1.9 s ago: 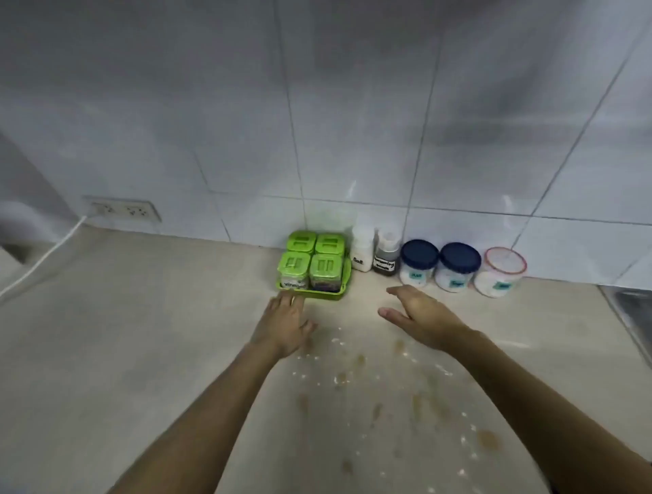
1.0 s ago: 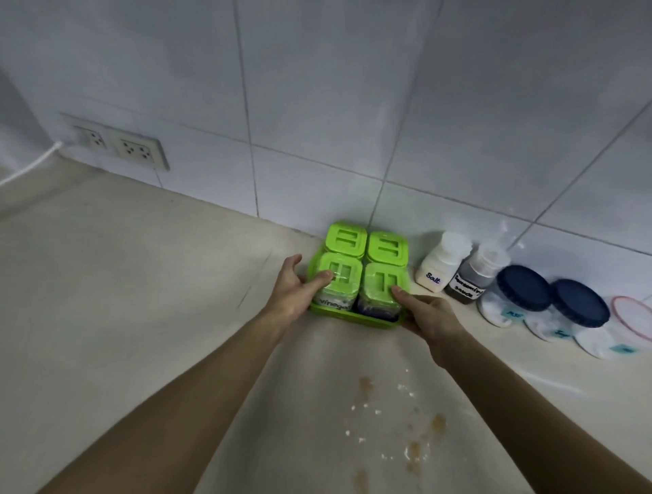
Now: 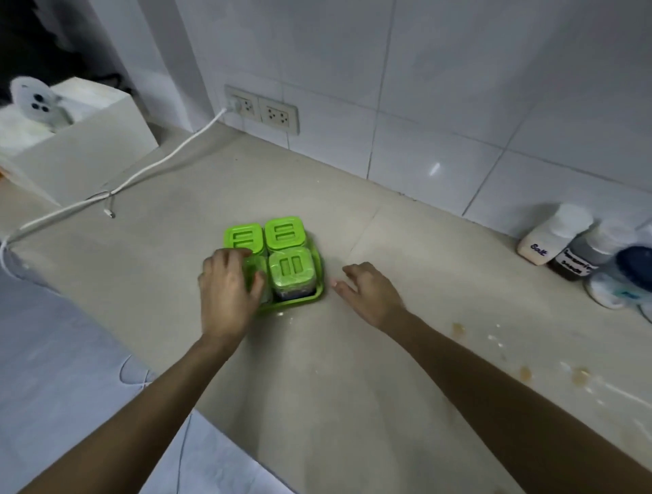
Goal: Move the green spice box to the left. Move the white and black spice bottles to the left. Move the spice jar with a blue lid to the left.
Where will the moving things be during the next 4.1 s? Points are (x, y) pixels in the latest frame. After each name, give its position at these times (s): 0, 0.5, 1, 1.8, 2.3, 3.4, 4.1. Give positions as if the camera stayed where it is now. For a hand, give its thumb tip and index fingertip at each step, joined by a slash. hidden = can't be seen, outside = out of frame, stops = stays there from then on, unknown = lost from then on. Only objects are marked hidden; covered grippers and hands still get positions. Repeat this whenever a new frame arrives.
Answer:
white salt bottle: (554, 234) (554, 234) (562, 240) (376, 219) (332, 223) hidden (363, 224)
black spice bottle: (591, 251) (591, 251) (592, 252) (415, 217) (361, 221) hidden (392, 215)
spice jar with blue lid: (621, 278) (621, 278) (621, 278) (621, 278) (621, 278) outside (427, 262)
spice jar with blue lid: outside outside outside outside hidden outside (489, 256)
left hand: (267, 273)/(256, 260) (519, 270)/(526, 244) (565, 234)/(590, 207) (376, 219)/(380, 190) (342, 221)/(337, 194) outside (436, 279)/(421, 239)
right hand: (338, 281)/(350, 271) (589, 292)/(602, 267) (604, 248)/(613, 215) (413, 212)/(416, 182) (365, 218)/(359, 185) outside (486, 273)/(500, 240)

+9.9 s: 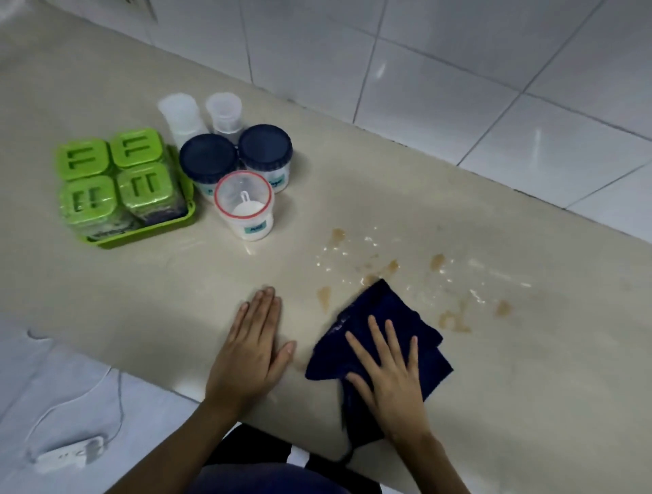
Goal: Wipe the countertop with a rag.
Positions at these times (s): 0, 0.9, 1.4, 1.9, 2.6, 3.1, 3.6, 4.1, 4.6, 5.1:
dark blue rag: (379, 356) (365, 256) (392, 257) (407, 274) (515, 363) (551, 385) (529, 343) (484, 302) (461, 275) (377, 251)
left hand: (290, 342)/(275, 298) (292, 343)/(276, 299) (291, 342)/(276, 297) (290, 342)/(275, 298) (354, 349)/(343, 308) (389, 364)/(376, 320) (389, 362)/(374, 319) (390, 362)/(373, 317) stops
right hand: (349, 368)/(356, 330) (333, 259)/(345, 234) (368, 253)/(377, 237) (375, 275)/(381, 254) (477, 358)/(475, 332) (505, 372)/(507, 343) (490, 361)/(477, 330) (453, 312)/(445, 293) (431, 285)/(420, 268) (359, 264)/(342, 253)

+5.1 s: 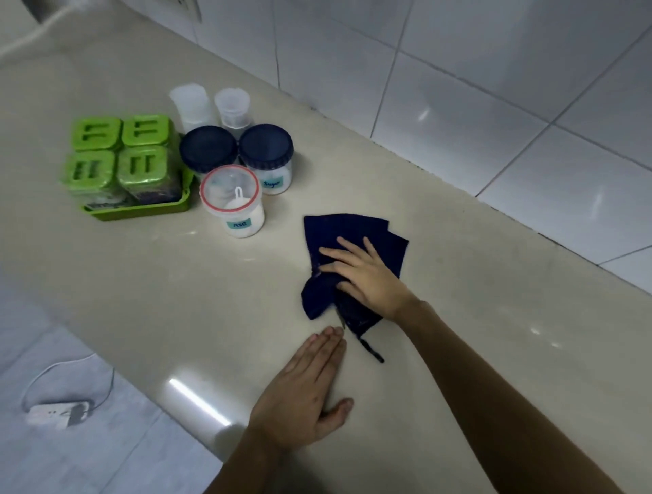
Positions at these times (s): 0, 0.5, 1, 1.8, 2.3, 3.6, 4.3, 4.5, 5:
dark blue rag: (351, 267) (351, 259) (433, 331) (490, 398) (477, 416) (464, 437) (445, 442) (474, 482) outside
left hand: (351, 394)/(341, 338) (350, 395)/(340, 335) (348, 398)/(340, 337) (349, 400)/(343, 341) (349, 401)/(342, 340) (349, 400)/(345, 340) (347, 402)/(341, 347) (350, 408)/(348, 357) (405, 450)/(404, 400)
right hand: (341, 279)/(326, 264) (339, 270)/(326, 257) (408, 346)/(402, 323) (476, 406)/(475, 380) (465, 434)/(460, 398) (460, 447)/(473, 409) (421, 463)/(437, 423) outside/(475, 457) outside

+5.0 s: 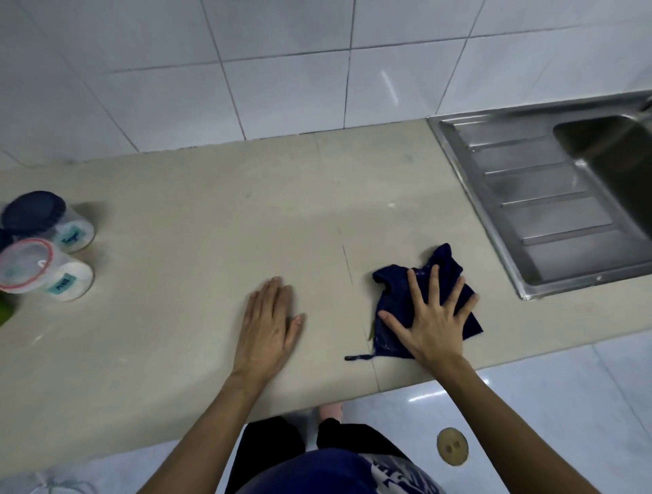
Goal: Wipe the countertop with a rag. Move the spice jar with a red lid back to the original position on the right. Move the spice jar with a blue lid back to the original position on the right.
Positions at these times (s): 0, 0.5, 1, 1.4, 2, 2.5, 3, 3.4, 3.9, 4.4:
spice jar with blue lid: outside outside outside outside outside outside outside outside (2, 247) (169, 221)
spice jar with blue lid: (46, 220) (46, 220) (46, 220) (46, 220) (46, 220) (46, 220) (46, 220) (46, 220) (65, 217) (251, 179)
spice jar with red lid: (43, 269) (43, 269) (43, 269) (45, 264) (291, 167) (343, 135) (354, 132) stops
dark blue rag: (426, 305) (415, 291) (415, 291) (415, 291) (415, 291) (415, 291) (415, 291) hidden hidden hidden
left hand: (298, 315)/(285, 291) (175, 334)/(163, 317) (97, 334)/(82, 324) (96, 333)/(84, 322) (245, 258)/(237, 244) (262, 246)/(252, 232) (252, 240)/(245, 229) (76, 249)/(62, 236) (18, 246)/outside (181, 222)/(151, 194)
right hand: (386, 312)/(417, 274) (249, 318)/(246, 279) (67, 300)/(60, 243) (17, 292)/(28, 246) (268, 172)/(290, 143) (325, 134)/(347, 110) (325, 155)/(341, 127) (161, 238)/(151, 217) (37, 238)/(23, 201) (222, 186)/(225, 147)

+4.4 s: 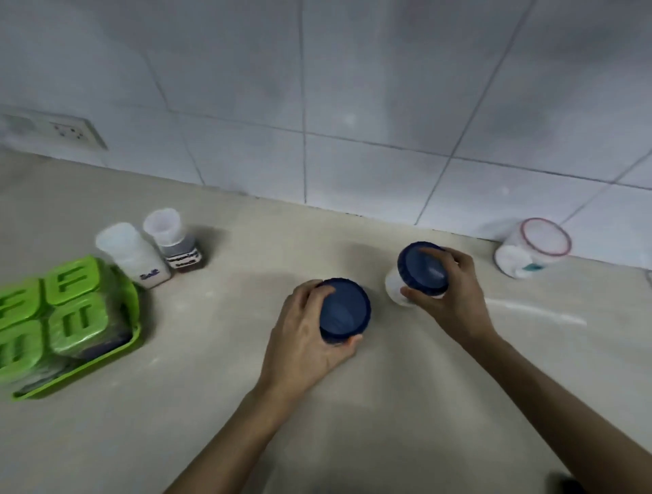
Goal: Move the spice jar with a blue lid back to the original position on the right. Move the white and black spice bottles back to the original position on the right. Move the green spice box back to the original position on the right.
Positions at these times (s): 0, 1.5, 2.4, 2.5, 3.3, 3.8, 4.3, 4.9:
green spice box: (63, 326) (63, 326) (63, 326) (63, 326) (63, 326) (63, 326) (63, 326) (98, 312)
white salt bottle: (133, 255) (133, 255) (155, 252) (168, 252) (371, 212) (385, 209) stops
black spice bottle: (173, 240) (173, 240) (195, 240) (211, 244) (410, 219) (412, 216) (427, 216) (427, 216)
spice jar with blue lid: (340, 311) (453, 233) stops
spice jar with blue lid: (419, 273) (502, 242) stops
left hand: (371, 333)/(345, 285) (396, 280)/(394, 261) (153, 247)/(147, 213) (166, 252)/(164, 217) (374, 207)/(383, 181) (381, 200)/(390, 180) (235, 338)/(236, 320) (22, 358)/(5, 358)
right hand: (411, 292)/(430, 249) (456, 299)/(454, 279) (182, 241)/(172, 211) (199, 247)/(190, 215) (414, 213)/(423, 188) (425, 212)/(433, 180) (280, 312)/(281, 293) (96, 322)/(121, 317)

